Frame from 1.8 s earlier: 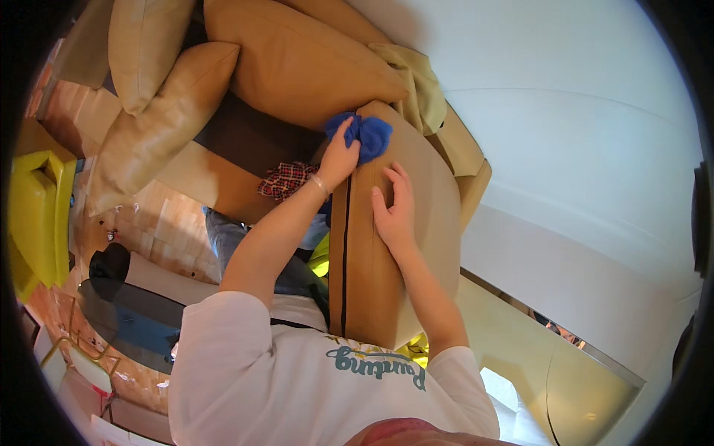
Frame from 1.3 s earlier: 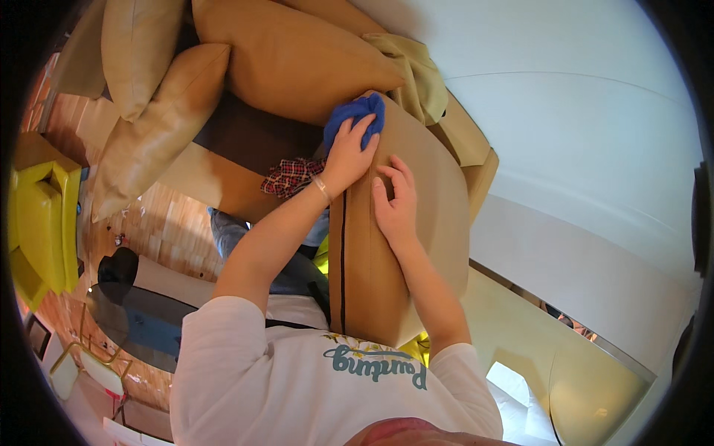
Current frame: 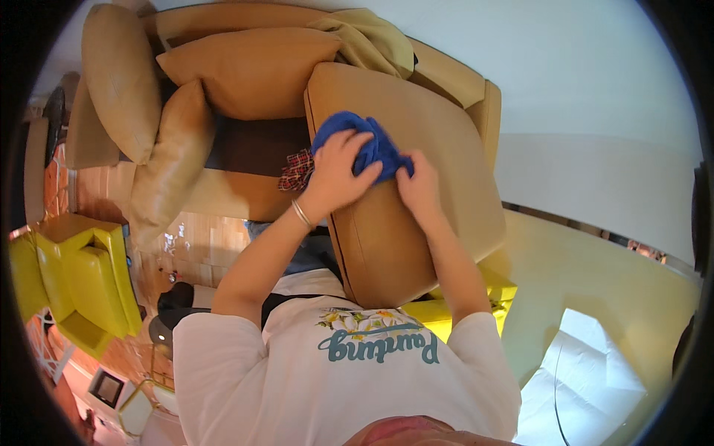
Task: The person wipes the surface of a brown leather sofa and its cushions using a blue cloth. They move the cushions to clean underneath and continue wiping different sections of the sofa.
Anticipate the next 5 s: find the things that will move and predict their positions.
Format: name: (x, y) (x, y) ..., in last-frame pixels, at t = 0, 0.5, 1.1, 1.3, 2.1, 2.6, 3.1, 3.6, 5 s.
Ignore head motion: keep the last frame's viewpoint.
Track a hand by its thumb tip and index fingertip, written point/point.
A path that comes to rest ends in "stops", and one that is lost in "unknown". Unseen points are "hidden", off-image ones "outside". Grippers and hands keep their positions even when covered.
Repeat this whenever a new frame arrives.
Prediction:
blue cloth: (366, 145) (374, 150) (362, 104) (376, 155) (350, 211) (352, 214) (364, 207) (429, 241) (570, 215)
tan seat cushion with black underside: (402, 184) (409, 190) (405, 190) (409, 192) (404, 195) (389, 187) (399, 183) (421, 169) (571, 234)
left hand: (373, 171)/(372, 143) (366, 191)/(369, 171) (350, 130)/(355, 113) (355, 195)/(369, 179) (324, 246)/(332, 225) (346, 246)/(354, 224) (389, 234)/(383, 200) (419, 286)/(437, 262) (565, 261)/(578, 200)
right hand: (405, 169)/(407, 154) (389, 169)/(378, 140) (360, 125)/(356, 105) (384, 189)/(374, 161) (349, 275)/(343, 246) (357, 271)/(355, 239) (382, 277)/(420, 255) (459, 236)/(489, 222) (540, 229)/(575, 217)

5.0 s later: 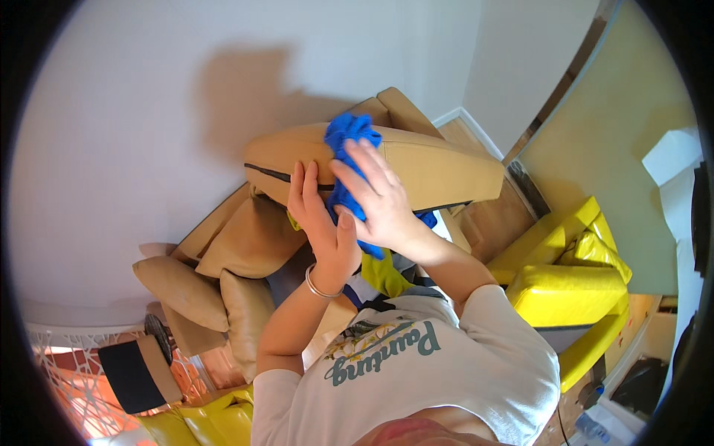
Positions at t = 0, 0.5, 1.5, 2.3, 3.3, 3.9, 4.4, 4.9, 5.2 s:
blue cloth: (353, 162) (429, 183) (370, 170) (447, 162) (452, 145) (407, 165) (397, 182) (339, 221) (321, 202)
tan seat cushion with black underside: (374, 169) (374, 179) (404, 163) (374, 203) (372, 159) (375, 166) (376, 175) (362, 218) (335, 246)
left hand: (352, 209)/(307, 166) (345, 213)/(305, 164) (353, 206)/(357, 145) (438, 232)/(429, 190) (362, 192)/(382, 131) (370, 186)/(388, 138) (356, 204)/(372, 152) (328, 280)/(294, 228) (332, 305)/(295, 270)
right hand: (343, 204)/(340, 166) (431, 162)/(432, 150) (366, 217)/(365, 194) (445, 181)/(440, 162) (429, 156)/(438, 143) (380, 200)/(384, 180) (407, 196)/(386, 179) (358, 231)/(331, 219) (323, 197)/(321, 186)

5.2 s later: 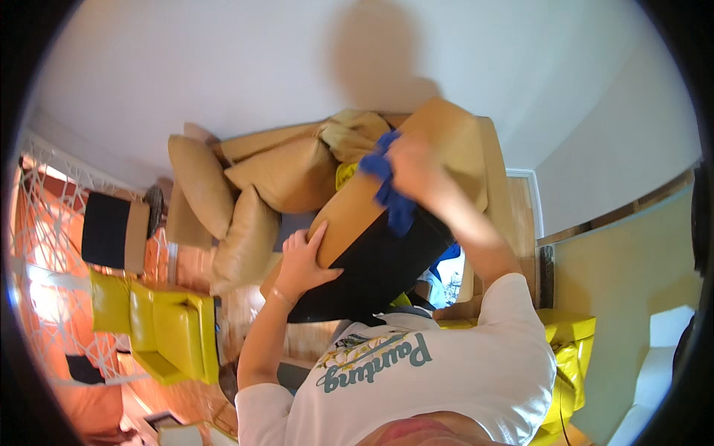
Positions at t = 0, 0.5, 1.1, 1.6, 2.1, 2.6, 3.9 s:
blue cloth: (386, 178) (375, 179) (396, 143) (306, 203) (434, 217) (349, 190) (406, 174)
tan seat cushion with black underside: (374, 223) (383, 228) (344, 233) (338, 241) (369, 241) (319, 232) (297, 213)
left hand: (339, 272)/(326, 223) (376, 239)/(352, 185) (331, 256)/(305, 205) (319, 222)/(305, 164) (338, 235)/(318, 159) (285, 220)/(238, 135) (214, 196)/(210, 183)
right hand: (390, 175)/(393, 165) (382, 200)/(373, 181) (397, 121)/(408, 112) (316, 203)/(311, 178) (441, 212)/(450, 201) (352, 193)/(352, 153) (404, 169)/(418, 156)

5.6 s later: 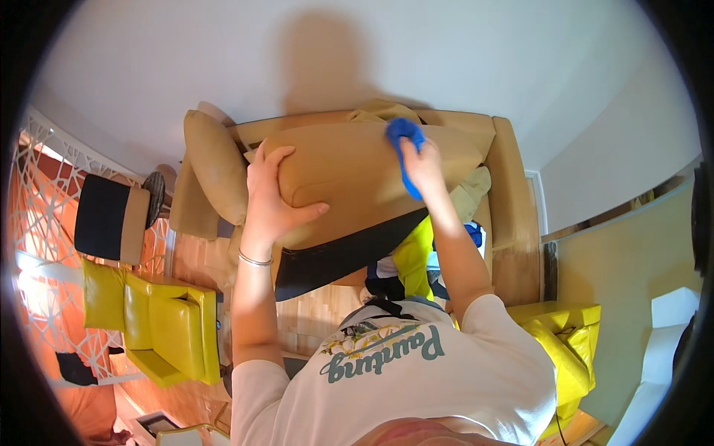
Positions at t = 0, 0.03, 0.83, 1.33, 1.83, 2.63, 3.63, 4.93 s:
blue cloth: (406, 147) (389, 144) (333, 182) (266, 325) (218, 404) (176, 359) (104, 302) (106, 283)
tan seat cushion with black underside: (351, 192) (351, 191) (311, 246) (276, 328) (237, 397) (192, 393) (114, 317) (120, 290)
left hand: (314, 203)/(284, 150) (313, 208)/(282, 154) (276, 317)/(224, 296) (289, 374)/(245, 382) (233, 436)/(202, 437) (166, 426)/(150, 429) (89, 335)/(80, 337) (107, 290)/(103, 292)
right hand: (396, 148)/(398, 140) (374, 150)/(381, 140) (334, 199)/(336, 184) (270, 331)/(259, 323) (219, 407)/(205, 400) (158, 357)/(157, 347) (107, 304)/(95, 299) (108, 284)/(104, 285)

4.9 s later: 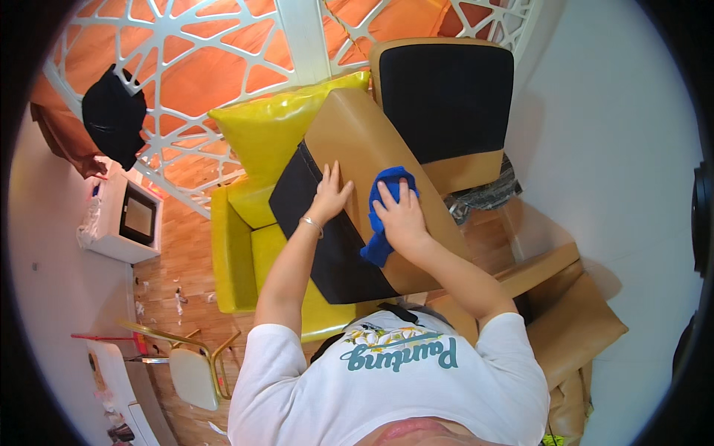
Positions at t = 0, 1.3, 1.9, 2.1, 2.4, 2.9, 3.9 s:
blue cloth: (387, 210) (367, 182) (379, 148) (349, 114) (368, 111) (454, 228) (443, 302)
left hand: (351, 183)/(333, 160) (356, 200)/(335, 188) (384, 198)/(365, 183) (383, 199)/(364, 184) (380, 199)/(360, 185) (371, 196)/(353, 182) (433, 311)/(434, 290)
right hand: (386, 216)/(375, 199) (380, 199)/(373, 193) (391, 159)/(384, 141) (360, 120)/(358, 104) (377, 118)/(378, 117) (452, 246)/(457, 231) (448, 304)/(445, 301)

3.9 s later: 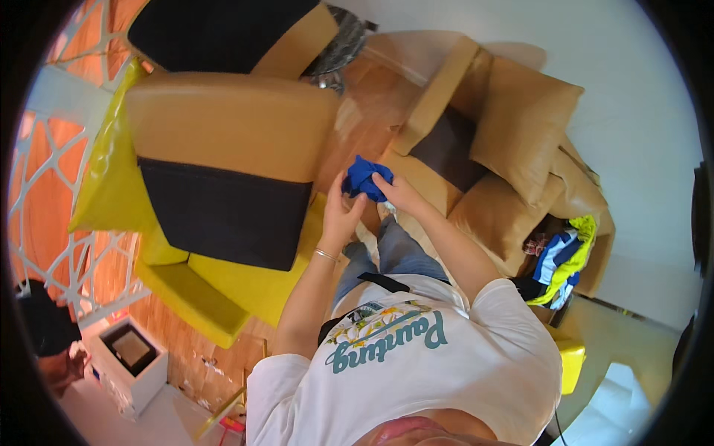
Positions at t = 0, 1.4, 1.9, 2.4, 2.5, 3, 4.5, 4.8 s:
blue cloth: (367, 178) (521, 152) (534, 117) (578, 199) (564, 211) (564, 224) (560, 238) (565, 229)
tan leather pillow: (524, 126) (539, 127) (560, 123) (578, 202) (566, 211) (555, 224) (563, 212) (561, 217)
left hand: (363, 195)/(347, 175) (520, 135)/(519, 135) (535, 111)/(532, 103) (564, 230)/(573, 230) (547, 239)/(556, 239) (561, 245)/(568, 236) (557, 256)/(566, 252) (566, 244)/(572, 236)
right hand: (374, 176)/(370, 175) (564, 92)/(568, 97) (585, 114)/(581, 119) (575, 266)/(575, 265) (558, 277)/(556, 276) (537, 290)/(533, 290) (549, 266)/(542, 269) (549, 264)/(544, 270)

